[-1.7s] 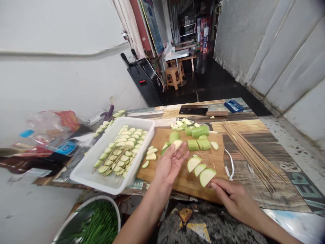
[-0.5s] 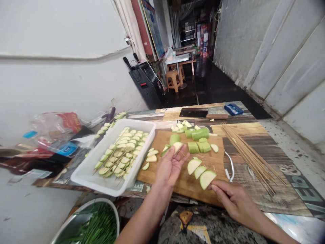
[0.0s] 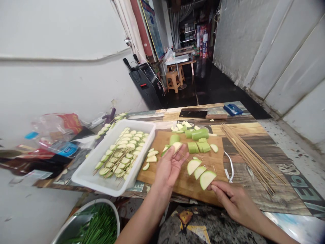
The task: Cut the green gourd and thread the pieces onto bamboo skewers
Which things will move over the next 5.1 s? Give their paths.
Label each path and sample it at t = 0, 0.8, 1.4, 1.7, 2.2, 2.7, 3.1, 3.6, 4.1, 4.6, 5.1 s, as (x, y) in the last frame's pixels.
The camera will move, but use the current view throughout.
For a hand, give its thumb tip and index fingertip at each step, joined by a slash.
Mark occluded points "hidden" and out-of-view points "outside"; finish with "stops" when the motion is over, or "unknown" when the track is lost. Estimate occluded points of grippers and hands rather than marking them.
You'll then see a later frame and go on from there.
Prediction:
bamboo skewer with gourd slices: (200, 172) (200, 171) (201, 172) (201, 172) (201, 168) (192, 163) (173, 159) (127, 145) (106, 150) (115, 157) (123, 150)
half-moon gourd slice: (177, 146) (182, 149) (181, 148) (183, 149) (189, 152) (181, 150) (161, 151) (126, 141) (129, 146) (132, 151) (135, 155)
left hand: (175, 147)/(175, 147) (181, 150)/(181, 149) (181, 149)/(179, 149) (183, 150)/(182, 148) (189, 152)/(191, 149) (177, 152)/(179, 145) (159, 155)/(159, 146) (157, 165)/(161, 159) (164, 168)/(167, 160) (164, 168)/(168, 161) (165, 169)/(169, 162)
right hand: (214, 188)/(210, 194) (213, 187)/(208, 193) (213, 188)/(211, 195) (213, 189)/(210, 195) (213, 185)/(208, 190) (203, 177)/(200, 180) (193, 174)/(190, 171) (153, 145)/(156, 146) (127, 143)/(132, 143) (131, 145)/(134, 146) (136, 130)/(140, 132)

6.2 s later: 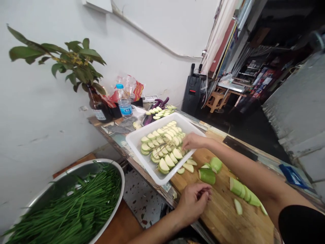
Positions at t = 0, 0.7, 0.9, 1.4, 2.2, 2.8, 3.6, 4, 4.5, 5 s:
bamboo skewer: hidden hidden hidden hidden hidden (273, 222) (263, 218) (258, 213) (255, 223) (257, 228)
half-moon gourd slice: hidden hidden hidden hidden (232, 186) (248, 193) (241, 192) (233, 181) (234, 177) (239, 179)
half-moon gourd slice: hidden hidden hidden hidden hidden hidden (247, 194) (243, 183) hidden hidden
half-moon gourd slice: hidden hidden hidden hidden hidden hidden (254, 197) (253, 187) stops
left hand: (208, 193)/(213, 188) (233, 200)/(233, 188) (235, 191)/(240, 178) (233, 193)/(240, 181) (228, 190)/(239, 185) (251, 205)/(249, 187) (245, 204)/(242, 185) (231, 182)/(234, 178) (233, 174)/(236, 173) (237, 176)/(240, 176)

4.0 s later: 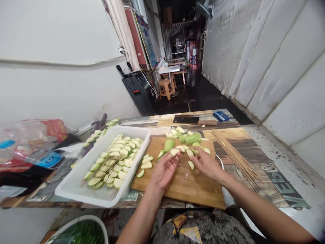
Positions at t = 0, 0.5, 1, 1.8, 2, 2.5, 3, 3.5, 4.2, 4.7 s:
bamboo skewer: (197, 160) (195, 169) (194, 172) (192, 171) (192, 170) (187, 167) (186, 167) (185, 167) (185, 165) (185, 162)
left hand: (172, 154)/(175, 149) (167, 148)/(170, 146) (169, 148)/(171, 147) (169, 148)/(171, 146) (170, 149)/(172, 147) (170, 146)/(170, 146) (168, 146)/(169, 146) (168, 146)/(169, 145) (170, 148)/(171, 146) (174, 148)/(175, 147)
right hand: (191, 156)/(189, 153) (205, 181)/(196, 170) (205, 184)/(195, 174) (203, 183)/(194, 174) (200, 180)/(192, 172) (195, 175)/(187, 171) (196, 176)/(188, 172) (195, 176)/(188, 172) (194, 175)/(187, 172) (194, 172)/(187, 172)

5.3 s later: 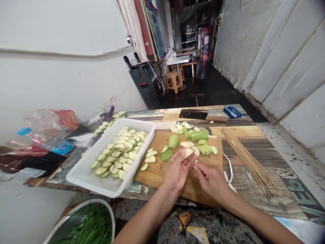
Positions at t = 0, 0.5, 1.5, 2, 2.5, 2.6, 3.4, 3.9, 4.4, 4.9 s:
bamboo skewer: (193, 161) (195, 164) (204, 171) (200, 173) (200, 173) (200, 173) (198, 169) (196, 164) (216, 158) (208, 163)
half-moon gourd slice: (188, 152) (193, 159) (202, 168) (200, 171) (200, 171) (200, 171) (199, 169) (199, 167) (218, 158) (209, 165)
half-moon gourd slice: (184, 144) (184, 144) (180, 144) (177, 145) (178, 147) (180, 147) (183, 149) (189, 154) (212, 151) (203, 158)
left hand: (183, 149)/(185, 148) (190, 156)/(190, 154) (183, 145)/(184, 142) (175, 144)/(176, 144) (177, 145)/(179, 145) (179, 146)/(180, 146) (182, 146)/(183, 146) (189, 150)/(191, 150) (191, 149)/(192, 144) (188, 144)/(188, 140)
right hand: (196, 169)/(191, 171) (199, 172)/(196, 178) (213, 181)/(206, 183) (210, 184)/(203, 186) (210, 185)/(203, 185) (210, 185)/(203, 186) (208, 182)/(202, 186) (206, 180)/(202, 184) (225, 171)/(218, 171) (219, 178)/(211, 178)

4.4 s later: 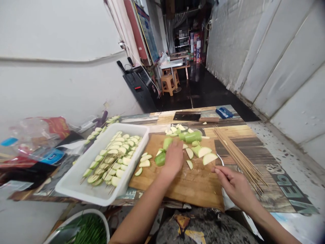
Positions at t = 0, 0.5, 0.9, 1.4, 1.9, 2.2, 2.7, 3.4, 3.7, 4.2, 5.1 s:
bamboo skewer: (209, 158) (200, 164) (196, 170) (195, 169) (195, 170) (195, 169) (192, 168) (192, 158) (192, 159) (193, 166) (193, 171)
half-moon gourd slice: (210, 159) (202, 165) (197, 171) (197, 170) (197, 171) (196, 170) (194, 170) (194, 161) (194, 163) (197, 172) (197, 178)
half-moon gourd slice: (204, 152) (196, 159) (191, 165) (190, 164) (190, 165) (190, 164) (188, 163) (188, 154) (187, 156) (189, 159) (191, 171)
half-moon gourd slice: (183, 146) (181, 144) (175, 145) (176, 146) (176, 147) (179, 148) (179, 149) (184, 148) (183, 150) (183, 153) (186, 161)
left hand: (185, 151)/(185, 146) (182, 146)/(181, 142) (173, 145)/(175, 144) (175, 146)/(175, 146) (175, 146)/(176, 147) (178, 148)/(179, 147) (177, 145)/(178, 147) (189, 153)/(192, 153) (193, 157)/(194, 158) (189, 154)/(192, 153) (186, 154)/(190, 155)
right hand: (217, 171)/(211, 171) (211, 178)/(204, 178) (207, 184)/(200, 185) (205, 183)/(198, 182) (205, 184)/(198, 182) (205, 183)/(198, 184) (202, 182)/(197, 185) (200, 174)/(195, 175) (199, 175)/(194, 177) (201, 179)/(197, 183) (202, 185)/(198, 191)

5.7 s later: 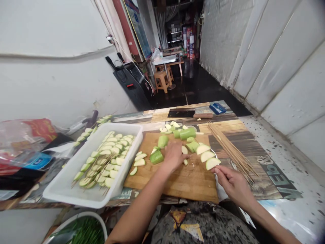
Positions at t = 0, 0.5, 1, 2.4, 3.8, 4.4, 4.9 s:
bamboo skewer: (208, 157) (192, 167) (191, 168) (189, 166) (201, 154) (169, 154) (107, 170)
half-moon gourd slice: (213, 163) (199, 174) (197, 174) (195, 172) (208, 163) (178, 157) (112, 160)
half-moon gourd slice: (207, 156) (192, 167) (190, 168) (188, 166) (202, 156) (171, 155) (108, 167)
half-moon gourd slice: (203, 149) (186, 161) (185, 161) (183, 160) (197, 148) (165, 152) (103, 176)
half-moon gourd slice: (184, 150) (173, 145) (171, 145) (173, 146) (193, 143) (158, 150) (97, 185)
left hand: (191, 155)/(187, 149) (172, 145)/(173, 144) (170, 145)/(171, 144) (171, 143)/(173, 144) (177, 144)/(176, 140) (155, 161)/(160, 153) (166, 177)/(169, 172)
right hand: (216, 171)/(212, 173) (204, 181)/(201, 186) (202, 180)/(199, 186) (200, 179)/(197, 185) (211, 171)/(206, 172) (183, 161)/(179, 158) (113, 157)/(122, 157)

